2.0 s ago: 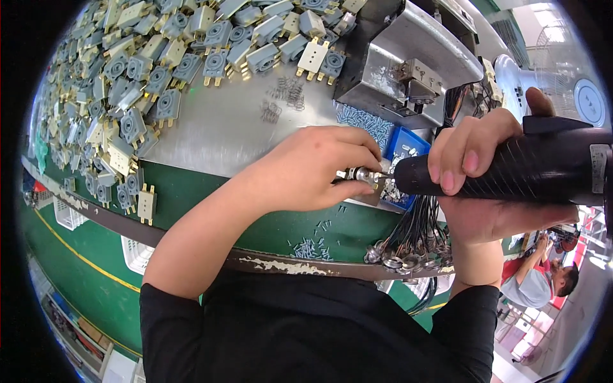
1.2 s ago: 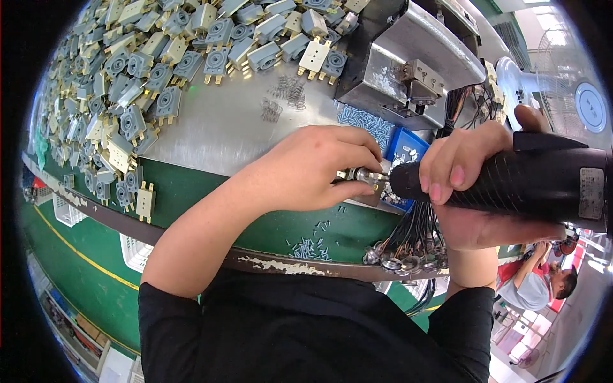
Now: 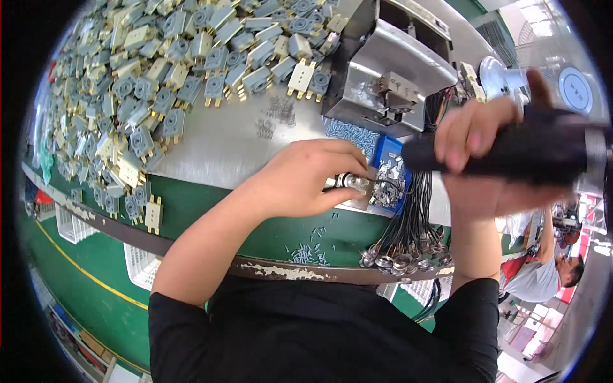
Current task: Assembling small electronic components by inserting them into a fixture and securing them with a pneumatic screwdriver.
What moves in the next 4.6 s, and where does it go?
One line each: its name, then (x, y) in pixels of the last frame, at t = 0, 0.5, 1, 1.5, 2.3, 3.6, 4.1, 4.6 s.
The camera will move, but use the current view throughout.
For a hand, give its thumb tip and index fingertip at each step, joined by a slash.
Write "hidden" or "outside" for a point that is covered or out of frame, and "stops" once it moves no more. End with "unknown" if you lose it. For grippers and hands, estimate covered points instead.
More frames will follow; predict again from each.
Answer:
black powered screwdriver: (512, 151) (504, 73) (500, 67) (498, 108) (440, 166) (487, 101) stops
assembled thermostat with metal cap and black lead: (349, 181) (346, 183) (348, 183) (350, 183) (350, 182) (354, 194) (348, 194) (350, 183)
right hand: (571, 230)/(524, 51) (567, 104)/(491, 20) (560, 99)/(483, 27) (583, 147)/(482, 21) (528, 254)/(445, 65) (525, 118)/(462, 46) (384, 203)/(401, 157) (361, 197)/(375, 182)

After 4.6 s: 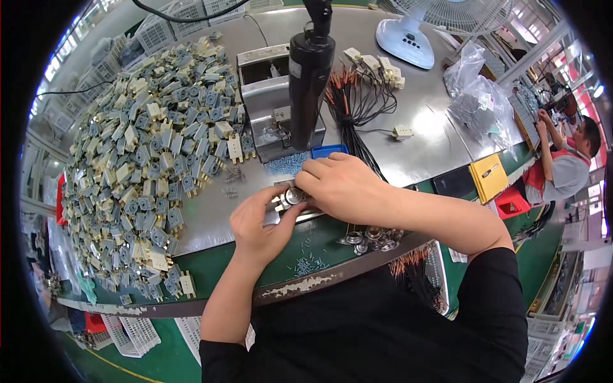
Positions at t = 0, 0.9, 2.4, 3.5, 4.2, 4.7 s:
round metal sensor cap with black lead: (352, 237) (352, 237) (355, 250) (279, 199) (255, 214) (258, 210)
left hand: (299, 204)/(285, 190) (329, 242)/(327, 226) (347, 247)/(342, 238) (279, 203)/(287, 188) (263, 206)/(253, 207) (262, 211)/(253, 203)
right hand: (311, 202)/(309, 185) (362, 130)/(367, 132) (363, 174)/(369, 157) (311, 199)/(303, 184) (305, 193)/(292, 198) (300, 197)/(291, 191)

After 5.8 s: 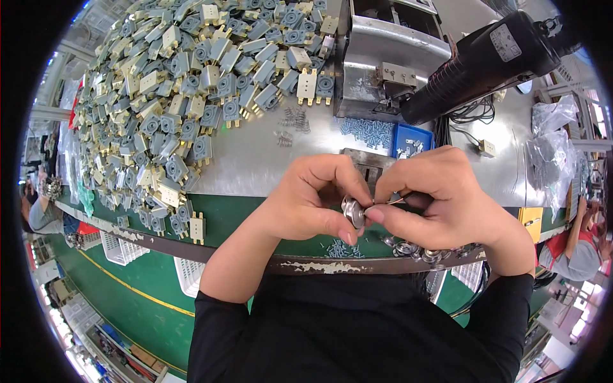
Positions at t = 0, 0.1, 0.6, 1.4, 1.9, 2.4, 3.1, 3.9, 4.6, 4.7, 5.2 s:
round metal sensor cap with black lead: (353, 213) (353, 212) (355, 195) (343, 154) (370, 192) (362, 173) (359, 178) (352, 171) (386, 223) (388, 224) (401, 222)
grey thermostat housing with brass terminals: (202, 149) (202, 149) (202, 149) (202, 149) (202, 149) (202, 149) (202, 149) (202, 149) (216, 159) (233, 169) (289, 173)
left hand: (350, 245)/(359, 204) (353, 250)/(353, 204) (373, 217)/(344, 190) (345, 152)/(343, 138) (360, 186)/(372, 184) (369, 178)/(374, 175) (360, 175)/(371, 196) (359, 174)/(372, 180) (228, 173)/(212, 162) (243, 182)/(233, 174) (294, 194)/(277, 144)
right hand: (380, 216)/(386, 204) (378, 215)/(387, 208) (375, 194)/(383, 189) (376, 183)/(356, 145) (395, 206)/(369, 174) (396, 181)/(370, 151) (389, 188)/(365, 161) (384, 185)/(359, 160) (418, 179)/(416, 168) (417, 178)/(417, 168) (420, 168)/(425, 162)

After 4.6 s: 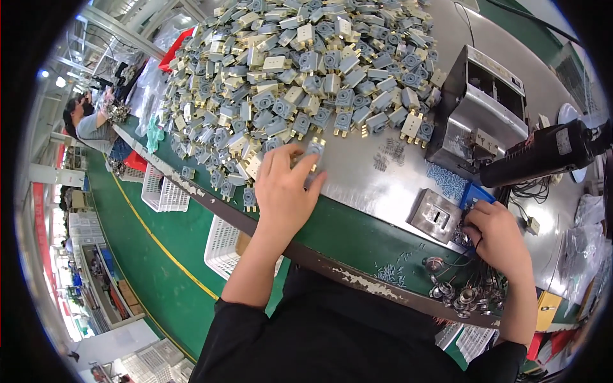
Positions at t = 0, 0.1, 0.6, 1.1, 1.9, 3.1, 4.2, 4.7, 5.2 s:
round metal sensor cap with black lead: (433, 264) (434, 265) (447, 266) (450, 263) (427, 257) (416, 250) (409, 239) stops
grey thermostat housing with brass terminals: (312, 155) (325, 170) (383, 191) (420, 193) (444, 214) (444, 212) (439, 206) stops
left hand: (318, 172)/(309, 156) (329, 184)/(324, 174) (376, 210)/(377, 164) (413, 209)/(425, 174) (429, 227)/(436, 219) (424, 216)/(428, 202) (417, 191)/(412, 183) (415, 198)/(406, 178) (415, 201)/(401, 175)
right hand: (472, 234)/(473, 223) (471, 233)/(474, 224) (477, 224)/(482, 220) (482, 221)/(484, 214) (470, 253)/(462, 242) (447, 237)/(446, 218) (436, 195)/(438, 174) (433, 200)/(434, 184) (432, 205)/(437, 199)

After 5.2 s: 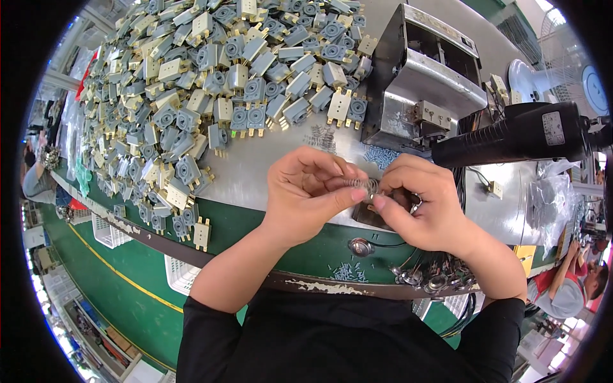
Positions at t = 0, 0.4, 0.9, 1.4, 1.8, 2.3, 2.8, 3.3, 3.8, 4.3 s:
round metal sensor cap with black lead: (360, 247) (359, 247) (378, 243) (438, 189) (414, 189) (392, 194) (389, 205) stops
small coil spring: (357, 184) (348, 161) (328, 145) (342, 149) stops
left hand: (357, 200)/(335, 176) (344, 170)/(338, 148) (319, 148)/(336, 130) (386, 216)/(396, 203) (385, 217)/(389, 199) (387, 208)/(400, 177) (385, 219)/(395, 192) stops
right hand: (379, 201)/(384, 194) (376, 184)/(382, 178) (401, 262)/(399, 245) (464, 211)/(441, 208) (441, 208)/(424, 197) (416, 210)/(407, 198) (417, 211)/(414, 203) (412, 218)/(406, 209) (418, 211)/(410, 203) (423, 200)/(413, 192)

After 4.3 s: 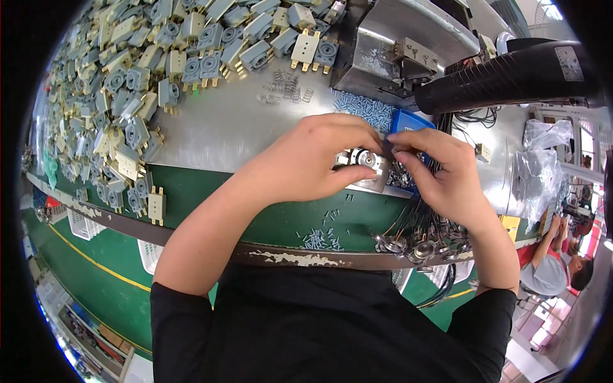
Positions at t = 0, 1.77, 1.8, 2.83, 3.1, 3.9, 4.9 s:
black powered screwdriver: (503, 80) (527, 53) (527, 52) (525, 40) (524, 40) (525, 55) (515, 90)

